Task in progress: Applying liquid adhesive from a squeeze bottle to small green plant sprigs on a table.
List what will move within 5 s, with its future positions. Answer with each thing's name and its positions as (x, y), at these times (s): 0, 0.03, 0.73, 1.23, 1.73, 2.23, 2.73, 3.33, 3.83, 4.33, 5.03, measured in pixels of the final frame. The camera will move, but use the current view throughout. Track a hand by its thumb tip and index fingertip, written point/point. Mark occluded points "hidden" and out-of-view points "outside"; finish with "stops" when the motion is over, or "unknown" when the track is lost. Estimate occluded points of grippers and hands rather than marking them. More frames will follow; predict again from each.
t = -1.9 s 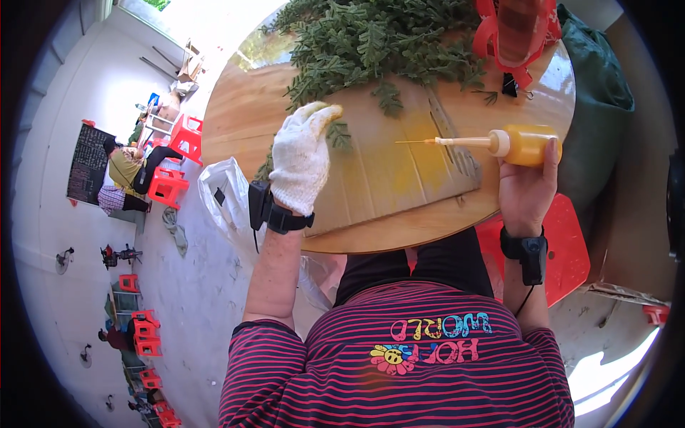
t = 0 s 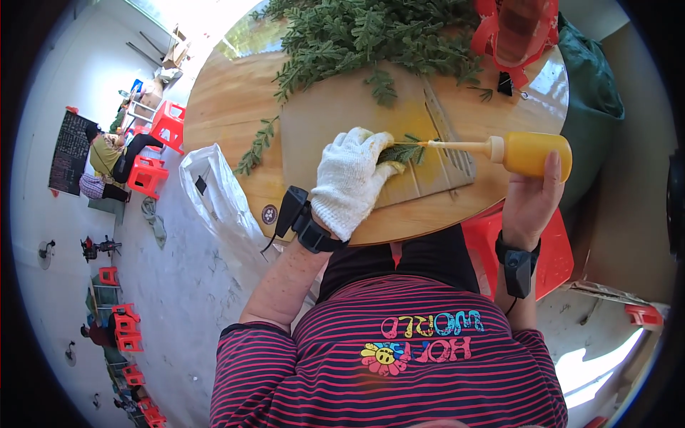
yellow glue squeeze bottle: (531, 154) (531, 154) (521, 147) (520, 148) (535, 154) (551, 161) (553, 157) (512, 142) (504, 143) (515, 140) (517, 143)
small green plant sprig: (402, 153) (403, 153) (406, 155) (407, 155) (408, 157) (408, 155) (390, 158) (271, 142) stops
small green plant sprig: hidden hidden hidden hidden hidden hidden hidden hidden (319, 50) (345, 127) (392, 159)
left hand: (400, 166)/(391, 143) (400, 166)/(391, 143) (397, 169)/(394, 143) (396, 168)/(394, 144) (395, 169)/(395, 146) (394, 166)/(392, 143) (379, 166)/(372, 150) (282, 93)/(276, 82) (306, 53)/(303, 49) (324, 96)/(333, 96) (374, 169)/(379, 151)
right hand: (560, 156)/(551, 139) (561, 156)/(553, 139) (548, 145)/(549, 128) (544, 143)/(548, 128) (560, 150)/(559, 136) (572, 160)/(571, 147) (576, 160)/(568, 143) (538, 145)/(528, 127) (529, 145)/(520, 126) (542, 143)/(531, 127) (548, 145)/(532, 126)

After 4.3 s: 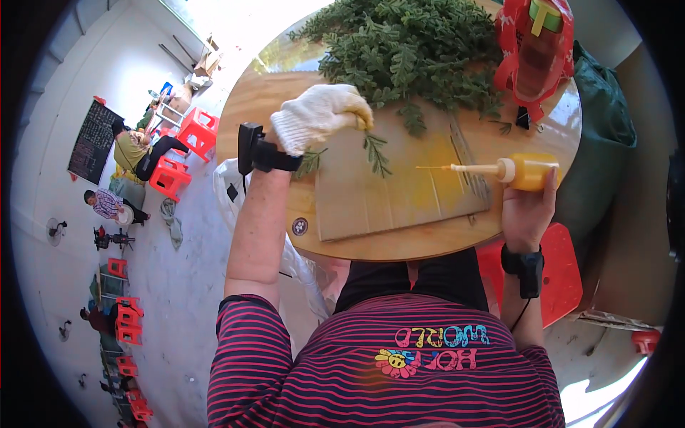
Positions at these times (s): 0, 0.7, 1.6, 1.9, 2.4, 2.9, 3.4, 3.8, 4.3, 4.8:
yellow glue squeeze bottle: (528, 171) (530, 173) (532, 176) (537, 183) (525, 175) (528, 174) (531, 173) (539, 173) (537, 170) (558, 175)
small green plant sprig: (376, 153) (417, 185) (416, 180) (417, 182) stops
left hand: (359, 123)/(367, 124) (400, 193)/(406, 177) (412, 194)/(408, 172) stops
right hand: (552, 173)/(542, 158) (557, 175)/(544, 158) (559, 179)/(547, 161) (562, 184)/(554, 167) (547, 174)/(544, 156) unknown

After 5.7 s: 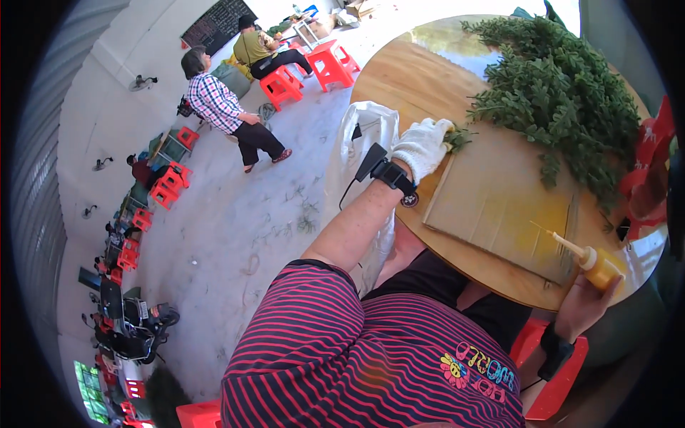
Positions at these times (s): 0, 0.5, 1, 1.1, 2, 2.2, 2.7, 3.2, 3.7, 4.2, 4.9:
yellow glue squeeze bottle: (601, 270) (601, 275) (617, 271) (619, 270) (611, 285) (608, 288) (602, 284) (608, 281) stops
small green plant sprig: (456, 139) (458, 113) (327, 165) (335, 192) hidden hidden hidden hidden hidden hidden hidden
small green plant sprig: (458, 137) (459, 111) (327, 161) (336, 189) hidden hidden hidden hidden hidden hidden hidden
slender green plant sprig: (452, 141) (455, 115) (322, 170) (331, 199) hidden hidden hidden hidden hidden hidden hidden
small green plant sprig: hidden hidden (476, 149) (476, 149) (476, 149) (476, 149) (453, 131) (456, 158) (507, 209) (499, 187) (515, 203)
left hand: (444, 146)/(446, 129) (445, 117)/(446, 104) (324, 171)/(320, 156) (331, 201)/(331, 185) (395, 179)/(403, 167) (464, 158)/(476, 139) (439, 134)/(444, 125) (435, 153)/(443, 148) (495, 189)/(502, 182) (483, 181)/(488, 164) (497, 195)/(514, 169)
right hand: (618, 282)/(614, 261) (616, 289)/(612, 264) (631, 280)/(626, 257) (632, 279)/(627, 256) (625, 298)/(622, 274) (622, 305)/(620, 277) (618, 300)/(617, 273) stops

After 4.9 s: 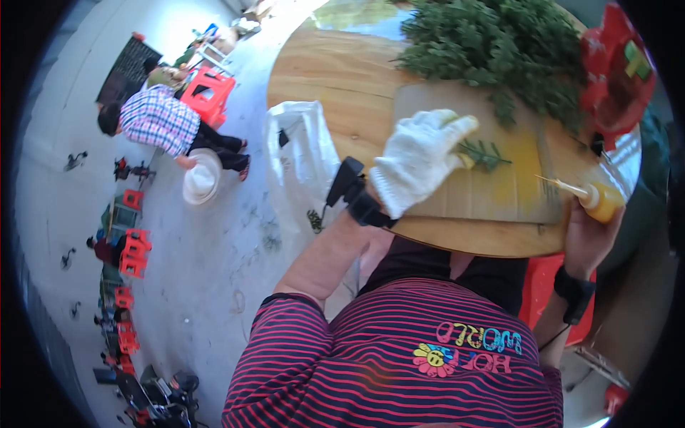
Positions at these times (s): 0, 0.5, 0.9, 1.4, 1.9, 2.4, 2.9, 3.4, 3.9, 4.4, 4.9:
yellow glue squeeze bottle: (603, 201) (602, 206) (598, 199) (592, 180) (589, 178) (595, 184) (601, 191) (601, 196) (605, 197) (605, 202) (608, 209)
small green plant sprig: (484, 156) (494, 162) (493, 160) (492, 161) (494, 162) (495, 165) (496, 164) (498, 165) (498, 171) (498, 170) (447, 125)
left hand: (462, 154)/(473, 121) (475, 164)/(484, 140) (478, 171)/(482, 144) (478, 173)/(486, 144) (479, 175)/(488, 146) (477, 174)/(487, 149) (475, 174)/(485, 149) (476, 174)/(487, 151) (471, 173)/(488, 153) (470, 171)/(488, 151) (427, 137)/(435, 116)
right hand: (620, 214)/(611, 189) (624, 215)/(614, 191) (618, 208)/(613, 188) (612, 182)/(611, 165) (608, 178)/(607, 165) unknown

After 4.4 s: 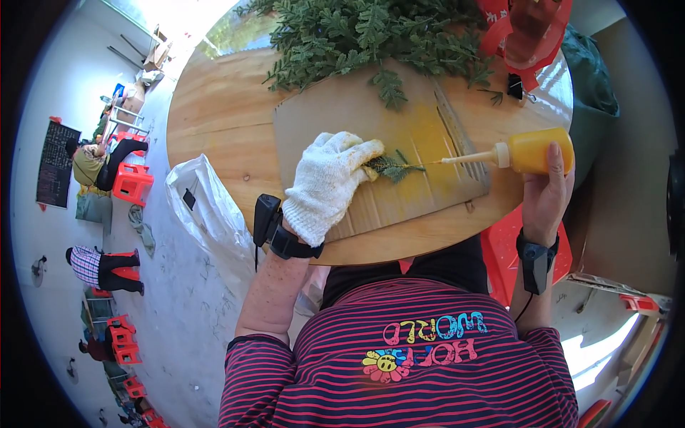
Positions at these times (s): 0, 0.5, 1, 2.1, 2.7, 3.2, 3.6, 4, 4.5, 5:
yellow glue squeeze bottle: (536, 151) (542, 154) (523, 141) (532, 144) (548, 162) (535, 140) (534, 136) (544, 135) (556, 137) (565, 166)
small green plant sprig: (394, 167) (321, 143) (265, 143) stops
small green plant sprig: hidden hidden hidden (409, 147) (417, 154) (421, 159) (422, 160) (422, 161) (423, 161) (408, 171)
left hand: (367, 174)/(378, 147) (310, 158)/(309, 134) (351, 118)/(340, 94) (398, 169)/(399, 138) (400, 177)/(406, 142) (405, 179)/(413, 150) (403, 177)/(415, 151) (401, 177)/(414, 152) (397, 174)/(415, 149) (379, 175)/(397, 138)
right hand: (560, 147)/(552, 132) (565, 155)/(555, 138) (552, 144)/(536, 127) (559, 148)/(543, 131) (575, 164)/(564, 145) (560, 136)/(552, 116) (558, 130)/(547, 112) (567, 130)/(558, 113) (580, 134)/(571, 117) (588, 168)/(580, 152)

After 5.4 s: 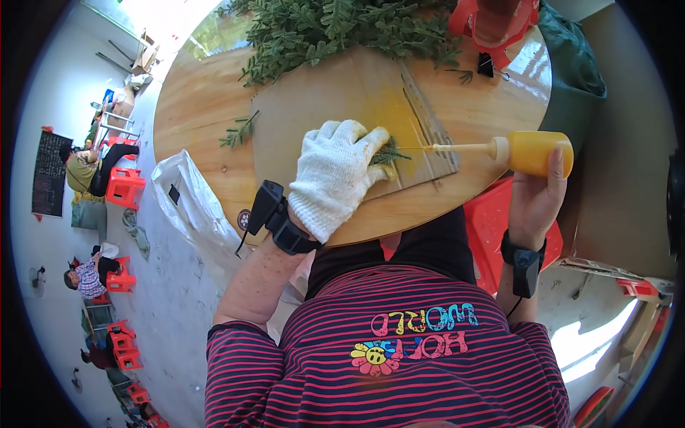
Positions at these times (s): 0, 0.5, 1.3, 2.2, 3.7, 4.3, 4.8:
yellow glue squeeze bottle: (535, 153) (524, 157) (542, 175) hidden (508, 132) (521, 128) (509, 118)
small green plant sprig: (386, 153) (389, 155) (388, 153) hidden (238, 130) stops
small green plant sprig: hidden hidden hidden hidden (372, 119) (380, 123) (385, 127)
left hand: (385, 175)/(387, 139) (385, 173)/(383, 139) (389, 170)/(385, 142) (297, 91)/(284, 71) (342, 108)/(348, 91) (369, 135)/(362, 115) (371, 145)/(368, 118)
right hand: (562, 154)/(551, 137) (550, 156)/(547, 139) (568, 183)/(566, 163) unknown

